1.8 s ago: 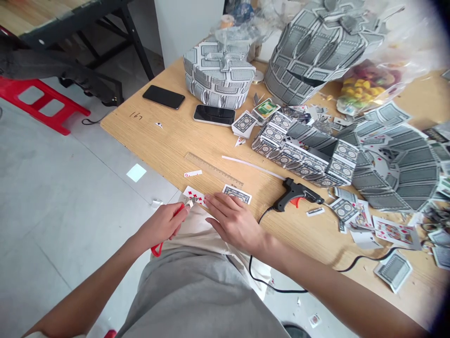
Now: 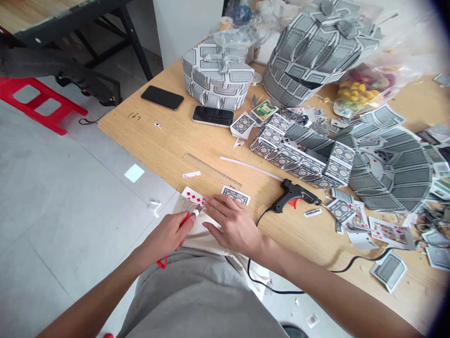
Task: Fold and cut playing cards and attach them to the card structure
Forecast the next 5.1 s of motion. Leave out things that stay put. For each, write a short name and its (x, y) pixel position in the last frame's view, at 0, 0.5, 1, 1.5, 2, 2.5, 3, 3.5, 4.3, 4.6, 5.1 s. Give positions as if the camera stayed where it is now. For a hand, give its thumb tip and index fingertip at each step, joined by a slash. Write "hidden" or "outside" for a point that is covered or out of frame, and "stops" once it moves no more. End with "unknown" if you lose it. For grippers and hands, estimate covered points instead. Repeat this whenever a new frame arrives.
red utility knife: (179, 233) (181, 232) (182, 233) (181, 234) (169, 220) (193, 163) (203, 160) (214, 159) stops
diamond playing card strip: (194, 197) (196, 197) (195, 197) (195, 197) (202, 205) (239, 206) (263, 192) outside outside outside outside
left hand: (197, 215)/(186, 233) (199, 216)/(186, 233) (200, 216)/(187, 234) (200, 219)/(187, 237) (188, 207)/(175, 224) (205, 161)/(198, 164) (229, 160)/(226, 154) outside (449, 102)/(376, 126) (449, 136)/outside outside/(424, 137)
right hand: (204, 222)/(202, 205) (205, 223)/(200, 205) (204, 222)/(201, 205) (204, 223)/(201, 204) (211, 218)/(207, 213) (249, 214)/(242, 215) (281, 195)/(272, 198) outside unknown

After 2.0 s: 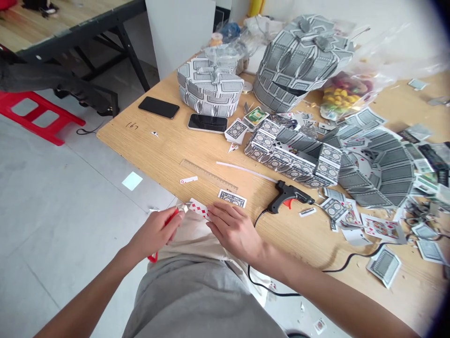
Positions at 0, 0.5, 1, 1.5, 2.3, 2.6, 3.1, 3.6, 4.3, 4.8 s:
red utility knife: (168, 225) (190, 169) (196, 166) (205, 165) stops
diamond playing card strip: (200, 209) (235, 208) (257, 194) outside outside outside outside (412, 128) (360, 148) (321, 157)
left hand: (186, 212)/(174, 229) (201, 166)/(195, 170) (223, 165)/(221, 159) (418, 127)/(414, 134) (402, 110)/(347, 131) (405, 137)/(416, 123) (415, 129)/(387, 139) (433, 100)/(417, 94) (352, 145)/(346, 151) (314, 151)/(320, 158)
right hand: (209, 222)/(205, 217) (245, 216)/(238, 217) (274, 196)/(266, 199) outside outside outside outside (416, 146)/(423, 140) (367, 148)/(367, 144) (327, 158)/(338, 156)

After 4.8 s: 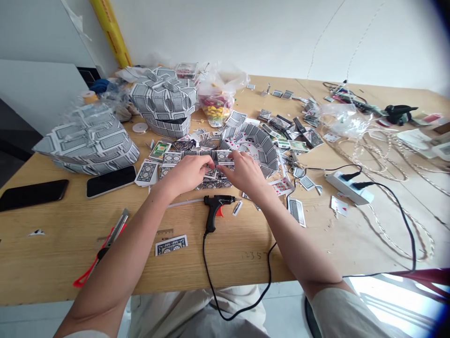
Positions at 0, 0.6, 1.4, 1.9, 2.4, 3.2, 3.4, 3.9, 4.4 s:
diamond playing card strip: (216, 167) (218, 174) (220, 171) (223, 168) stops
short patterned card piece: hidden hidden hidden hidden hidden (213, 172) (213, 172) (211, 171) (203, 166)
left hand: (205, 168)/(214, 169) (210, 176)/(213, 170) (217, 177)/(217, 171) (219, 179)/(220, 171) (220, 181)/(220, 170) (213, 181)/(214, 169) (212, 181)/(213, 168) (214, 180)/(209, 179) (206, 168)/(205, 163)
right hand: (220, 166)/(228, 159) (223, 166)/(227, 161) (223, 166)/(228, 161) (226, 164)/(228, 161) (227, 168)/(228, 161) (222, 175)/(214, 168) (220, 177)/(210, 170) (225, 174)/(214, 168) (226, 172)/(215, 165)

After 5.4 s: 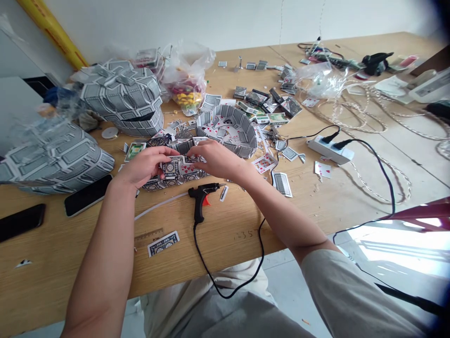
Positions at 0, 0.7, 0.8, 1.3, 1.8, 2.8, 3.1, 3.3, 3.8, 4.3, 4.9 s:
diamond playing card strip: (197, 160) (197, 160) (197, 160) (197, 160) (196, 161) (193, 162) (185, 160) (177, 148) (183, 141) (182, 147) (186, 146)
short patterned card piece: (174, 167) (173, 167) (173, 167) (174, 167) (174, 167) (171, 170) (162, 167) (145, 157) (158, 147) stops
left hand: (174, 161)/(180, 156) (174, 160)/(179, 157) (175, 161)/(180, 157) (175, 161)/(180, 157) (177, 161)/(180, 158) (176, 161)/(179, 159) (165, 159)/(169, 156) (151, 144)/(153, 143) (157, 133)/(163, 133) (164, 134)/(166, 132) (170, 135)/(171, 135)
right hand: (192, 164)/(187, 158) (193, 165)/(187, 158) (193, 164)/(187, 158) (193, 165)/(187, 158) (192, 165)/(187, 158) (189, 166)/(186, 160) (180, 165)/(178, 158) (167, 160)/(175, 145) (175, 137)/(186, 164) (171, 144)/(189, 166) (171, 148)/(194, 169)

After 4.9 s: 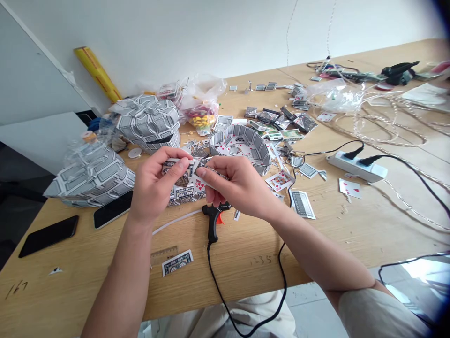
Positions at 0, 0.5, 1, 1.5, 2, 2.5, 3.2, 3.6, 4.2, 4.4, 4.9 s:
diamond playing card strip: (202, 171) (201, 172) (200, 173) (198, 174) (199, 173) (202, 173) (204, 170) (212, 166) (210, 178) stops
short patterned card piece: (176, 170) (177, 170) (177, 169) (180, 172) (184, 172) (186, 173) (194, 171) (201, 178) (202, 180) stops
left hand: (188, 160)/(189, 159) (189, 159)/(190, 158) (189, 158)/(189, 159) (194, 159)/(194, 162) (196, 159)/(197, 162) (201, 165)/(197, 166) (203, 166)/(201, 165) (201, 175)/(199, 182) (203, 175)/(200, 184) stops
right hand: (189, 173)/(209, 191) (192, 175)/(214, 190) (193, 173)/(209, 187) (193, 172)/(204, 183) (193, 174)/(203, 182) (195, 173)/(205, 177) (199, 170)/(207, 173) (208, 166)/(217, 172) (216, 174)/(220, 171) stops

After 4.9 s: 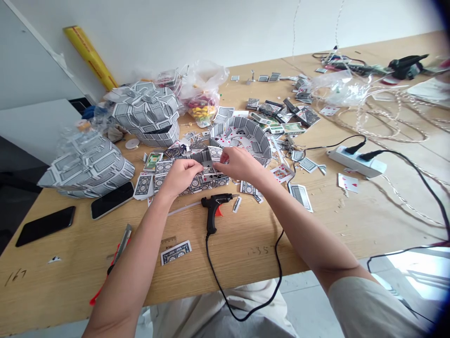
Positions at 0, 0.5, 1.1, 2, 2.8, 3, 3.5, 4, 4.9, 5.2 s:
left hand: (205, 167)/(202, 176) (206, 166)/(205, 174) (215, 167)/(208, 166) (209, 176)/(209, 164) (207, 176)/(207, 165) (208, 173)/(209, 163) (209, 175)/(211, 164) (209, 183)/(209, 172) (209, 183)/(203, 179) (210, 180)/(203, 178)
right hand: (216, 165)/(221, 165) (216, 165)/(221, 165) (219, 163)/(222, 164) (217, 178)/(207, 167) (218, 173)/(212, 165) (218, 173)/(211, 164) (218, 174)/(210, 164) (221, 175)/(214, 167) (222, 174)/(224, 170) (221, 174)/(226, 171)

